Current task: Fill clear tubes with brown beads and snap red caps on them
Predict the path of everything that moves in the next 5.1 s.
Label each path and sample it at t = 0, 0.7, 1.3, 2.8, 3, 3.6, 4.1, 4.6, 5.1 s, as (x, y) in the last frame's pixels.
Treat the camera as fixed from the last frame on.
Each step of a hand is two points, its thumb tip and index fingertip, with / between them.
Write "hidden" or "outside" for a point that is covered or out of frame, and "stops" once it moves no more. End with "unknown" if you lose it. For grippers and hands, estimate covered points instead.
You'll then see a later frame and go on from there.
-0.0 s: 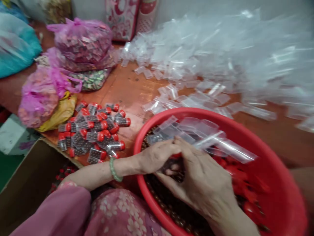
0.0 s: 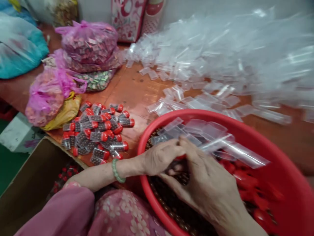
clear bead tube with red cap: (178, 163) (122, 142) (95, 133) stops
clear plastic tube: hidden (169, 145) (166, 146) hidden hidden (161, 176) (178, 169) (180, 165) (187, 163)
red plastic cap: hidden hidden hidden hidden hidden hidden hidden (221, 176) (212, 176)
right hand: (158, 166)/(176, 140) (196, 158)/(190, 150) (180, 155)/(162, 147) (163, 171)/(161, 173) (164, 175)/(163, 177) (166, 181)/(163, 176) (184, 186)/(162, 167) (213, 163)/(203, 164) (214, 189)/(219, 190)

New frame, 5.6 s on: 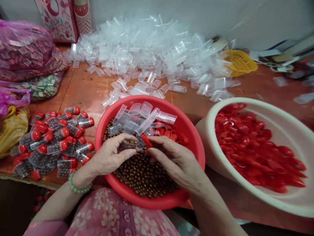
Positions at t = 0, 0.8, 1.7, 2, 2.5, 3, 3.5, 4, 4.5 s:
red plastic cap: (146, 141) (141, 154) (152, 135) (146, 136) (157, 136) (133, 136) (129, 138) stops
left hand: (138, 152)/(140, 143) (142, 155)/(141, 141) (141, 152)/(146, 142) (144, 154)/(148, 144) (141, 146)/(142, 142) (141, 151)/(144, 145) (141, 152)/(139, 150) (139, 148)/(138, 148) (139, 150)/(143, 147)
right hand: (151, 150)/(144, 140) (141, 160)/(136, 145) (153, 136)/(157, 130) (146, 138)/(148, 131) (157, 139)/(159, 132) (135, 139)/(137, 135) (134, 139)/(136, 138) (123, 156)/(124, 132) (123, 154)/(121, 130)

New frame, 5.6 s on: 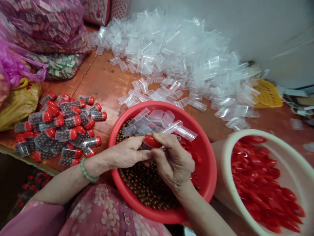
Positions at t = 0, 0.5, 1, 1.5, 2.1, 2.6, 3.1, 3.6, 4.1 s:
clear plastic tube: (147, 148) (146, 149) (214, 137) (147, 147) (165, 147) (145, 144) (69, 112) (64, 109) (64, 109)
red plastic cap: (152, 142) (150, 141) (235, 132) (151, 137) (168, 135) (148, 137) (77, 112) (74, 111) (74, 111)
clear plastic tube: hidden hidden hidden hidden hidden hidden (147, 133) (144, 130) (140, 133)
left hand: (165, 156)/(158, 153) (164, 155)/(154, 159) (137, 117)/(154, 136) (148, 119)/(164, 139) (161, 120)/(167, 135) (147, 126)/(146, 146) (85, 113)/(86, 105) (138, 131)/(137, 131) (133, 130)/(133, 133)
right hand: (146, 151)/(151, 135) (135, 154)/(149, 133) (163, 140)/(209, 118) (134, 151)/(149, 130) (148, 150)/(167, 126) (142, 160)/(154, 135) (171, 139)/(166, 138) (149, 132)/(149, 130) (143, 138)/(142, 134)

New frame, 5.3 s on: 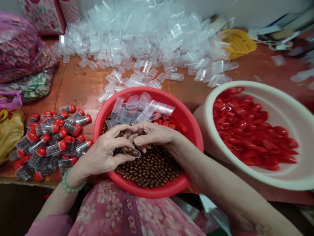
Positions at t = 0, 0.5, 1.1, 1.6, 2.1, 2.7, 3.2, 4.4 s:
clear plastic tube: (130, 152) (132, 142) (125, 134) (121, 133) (118, 131) (119, 131) (122, 132) (123, 132)
red plastic cap: hidden (185, 147) (167, 139) (138, 134) (141, 145) (134, 137) (133, 120) (126, 125)
left hand: (133, 153)/(137, 152) (135, 148)/(139, 145) (132, 140)/(134, 136) (135, 141)/(132, 133) (132, 136)/(129, 131) (138, 140)/(129, 133) (138, 142)/(133, 136) (135, 140)/(137, 131)
right hand: (135, 145)/(124, 145) (164, 128)/(158, 127) (172, 140)/(170, 143) (140, 135)/(139, 136) (135, 152)/(127, 138) (133, 140)/(126, 135) (136, 120)/(135, 114) (129, 126)/(130, 121)

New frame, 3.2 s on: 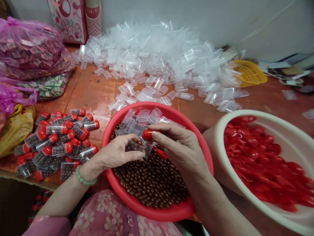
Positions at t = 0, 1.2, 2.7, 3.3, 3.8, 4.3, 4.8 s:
clear plastic tube: (135, 144) (136, 144) (133, 145) (132, 147) (132, 149) (130, 161) (86, 150)
red plastic cap: (149, 134) (140, 137) (134, 137) (133, 139) (131, 139) (102, 138) (81, 136)
left hand: (150, 157)/(144, 150) (147, 153)/(149, 145) (145, 151)/(143, 148) (145, 153)/(142, 152) (146, 150)/(148, 149) (131, 137)/(135, 149) (72, 137)/(74, 141)
right hand: (151, 134)/(150, 127) (143, 139)/(144, 133) (131, 154)/(130, 131) (125, 159)/(129, 131) (128, 152)/(129, 133) (123, 160)/(123, 138) (119, 162)/(114, 150)

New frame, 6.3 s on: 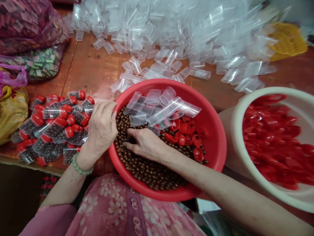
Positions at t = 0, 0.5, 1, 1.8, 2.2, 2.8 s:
clear plastic tube: (130, 140) (137, 142) (147, 144) (132, 129) stops
left hand: (115, 112)/(119, 106) (139, 155)/(143, 148) (144, 148)/(154, 131) (137, 132)/(140, 124) (137, 131)/(141, 123) (137, 133)/(142, 122)
right hand: (127, 143)/(130, 143) (127, 147)/(126, 144) (134, 140)/(137, 149) (124, 163)/(118, 152) (137, 171)/(132, 168) (161, 147)/(154, 148)

